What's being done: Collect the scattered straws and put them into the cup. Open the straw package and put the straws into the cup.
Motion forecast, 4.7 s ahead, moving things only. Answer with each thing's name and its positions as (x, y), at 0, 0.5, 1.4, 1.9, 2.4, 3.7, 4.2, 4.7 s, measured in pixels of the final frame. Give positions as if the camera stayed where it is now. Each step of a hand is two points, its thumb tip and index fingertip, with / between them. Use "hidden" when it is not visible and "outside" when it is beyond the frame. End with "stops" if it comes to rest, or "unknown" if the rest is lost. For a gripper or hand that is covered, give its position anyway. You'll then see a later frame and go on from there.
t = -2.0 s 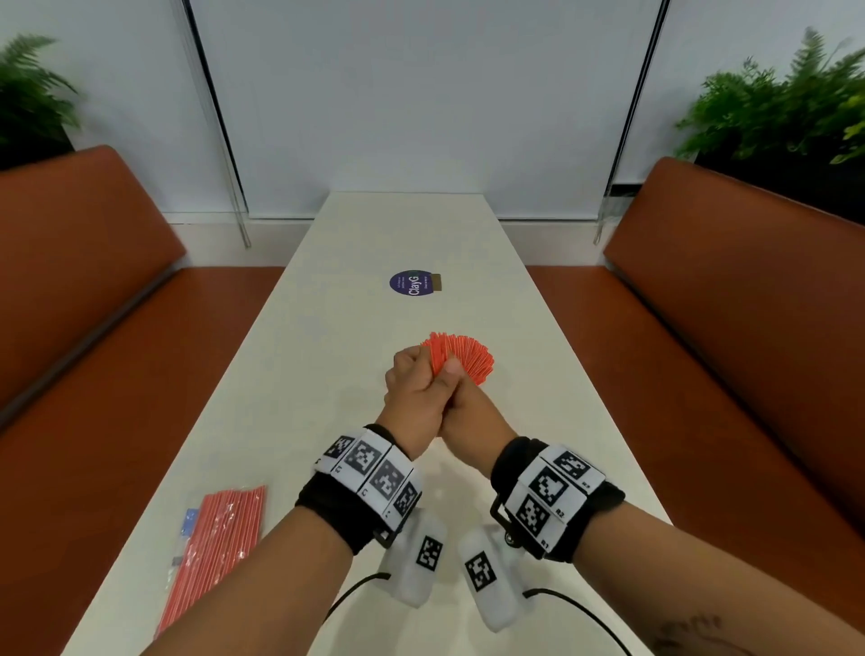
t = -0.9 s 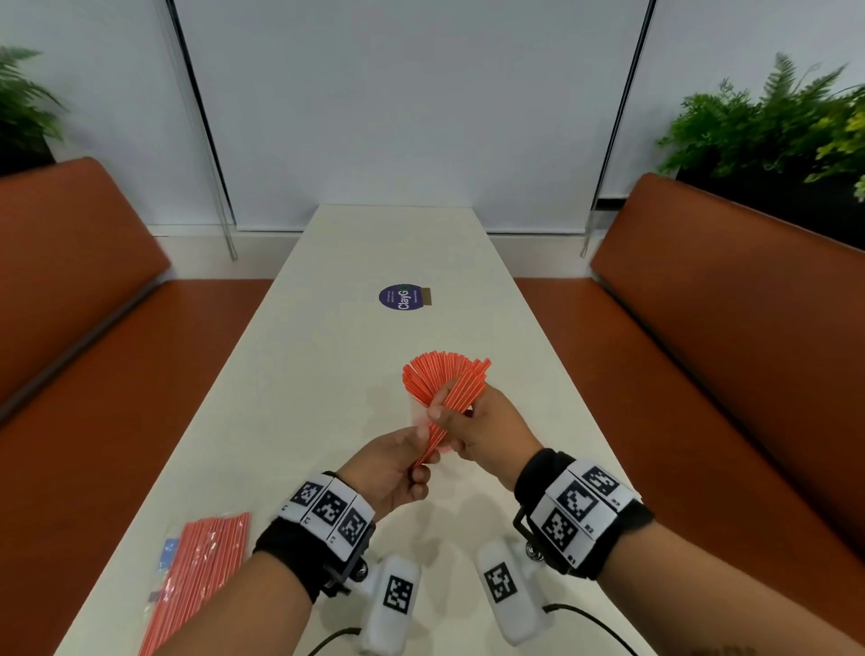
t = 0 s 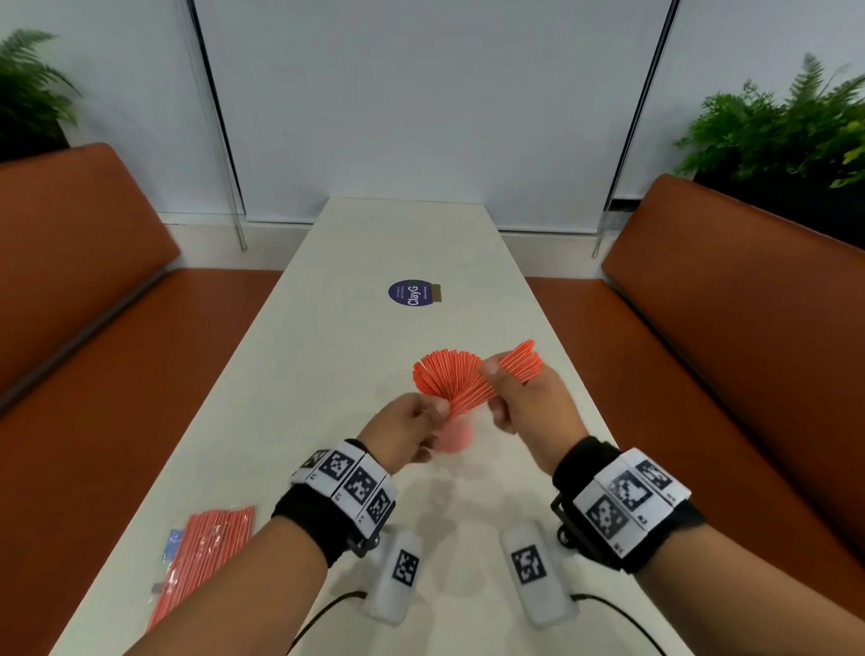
small bunch of red straws: (489, 381) (454, 366) hidden hidden hidden hidden hidden hidden
thick bundle of red straws: (204, 559) (204, 559) (204, 559) (204, 559) (204, 559) (411, 525) (427, 520) (438, 507)
clear plastic straw package with blue label: (200, 559) (200, 559) (200, 559) (200, 559) (200, 559) (410, 537) (424, 534) (436, 551)
left hand: (448, 399)/(445, 413) (478, 432)/(423, 372) (464, 422)/(428, 375) (430, 456)/(396, 406) (240, 489)/(208, 464) (387, 510)/(396, 514) (403, 523)/(393, 516) (422, 540)/(425, 519)
right hand: (486, 358)/(481, 375) (443, 359)/(451, 371) (475, 338)/(473, 323) (462, 397)/(441, 399) (304, 451)/(315, 419) (437, 506)/(430, 518) (446, 514)/(436, 522) (456, 542)/(449, 554)

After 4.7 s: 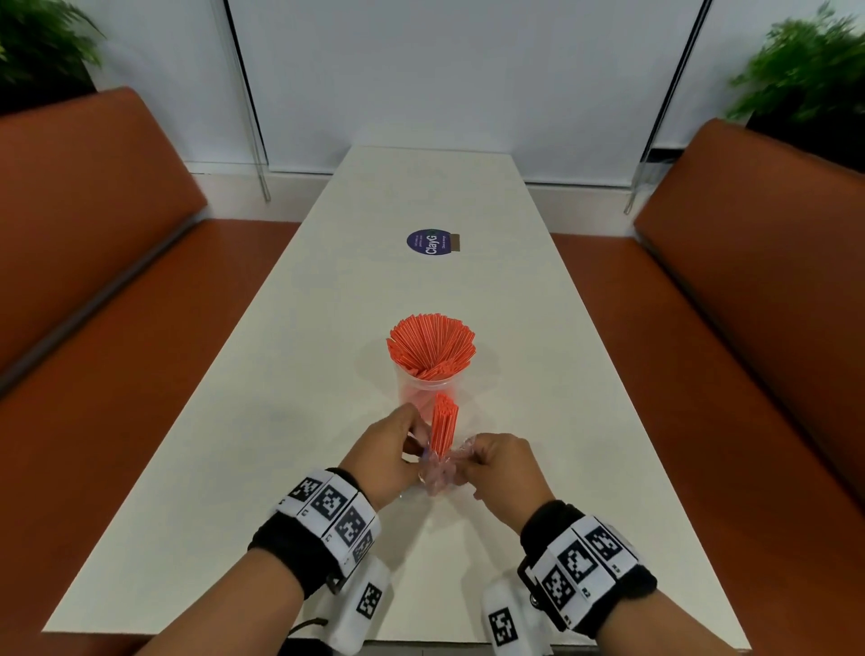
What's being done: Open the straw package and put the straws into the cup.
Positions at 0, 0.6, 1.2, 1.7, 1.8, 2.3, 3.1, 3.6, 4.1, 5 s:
thick bundle of red straws: (442, 433) (436, 430) (443, 424) (484, 388) (510, 366) (532, 347) (441, 323) (434, 333) hidden hidden
clear plastic straw package with blue label: (438, 471) (429, 470) (429, 465) (417, 484) (411, 484) (415, 497) stops
left hand: (427, 462)/(429, 442) (432, 456)/(442, 454) (445, 469)/(445, 459) (434, 487)/(412, 483) (423, 479)/(401, 486) (405, 433)/(360, 388) (447, 385)/(412, 319) (441, 373)/(434, 298) (433, 375)/(420, 304) (418, 331)/(391, 292)
right hand: (458, 466)/(450, 473) (422, 446)/(440, 402) (416, 423)/(414, 428) (483, 342)/(459, 369) (515, 320)/(488, 343) (541, 298)/(515, 320) (424, 296)/(437, 302) (411, 347)/(422, 303) (430, 344)/(426, 305) (450, 333)/(466, 289)

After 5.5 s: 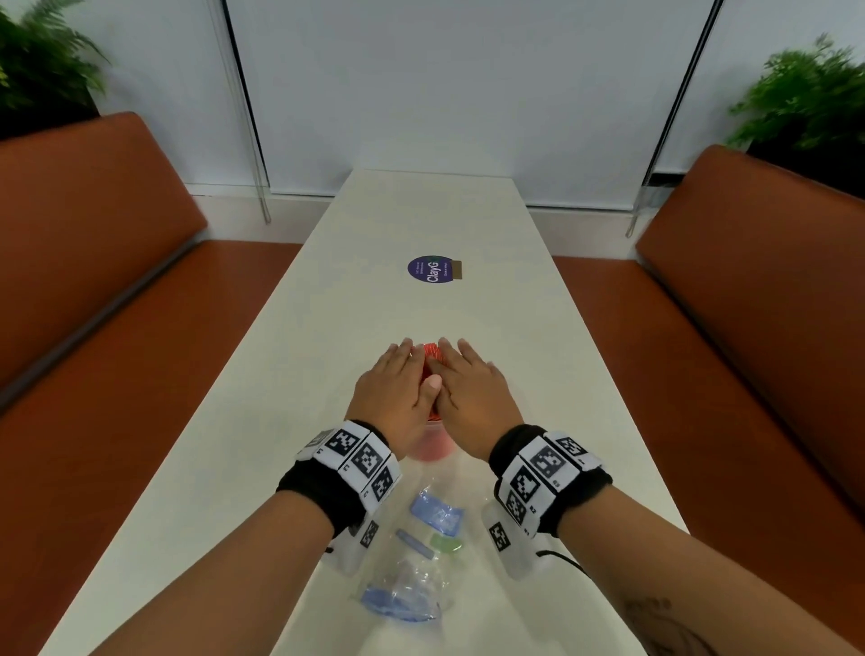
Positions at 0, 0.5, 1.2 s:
clear plastic straw package with blue label: (416, 557) (416, 557) (383, 530)
left hand: (432, 374)/(418, 341) (383, 455)/(359, 440) (382, 579)/(379, 519)
right hand: (436, 378)/(425, 347) (481, 446)/(517, 422) (422, 487)/(428, 488)

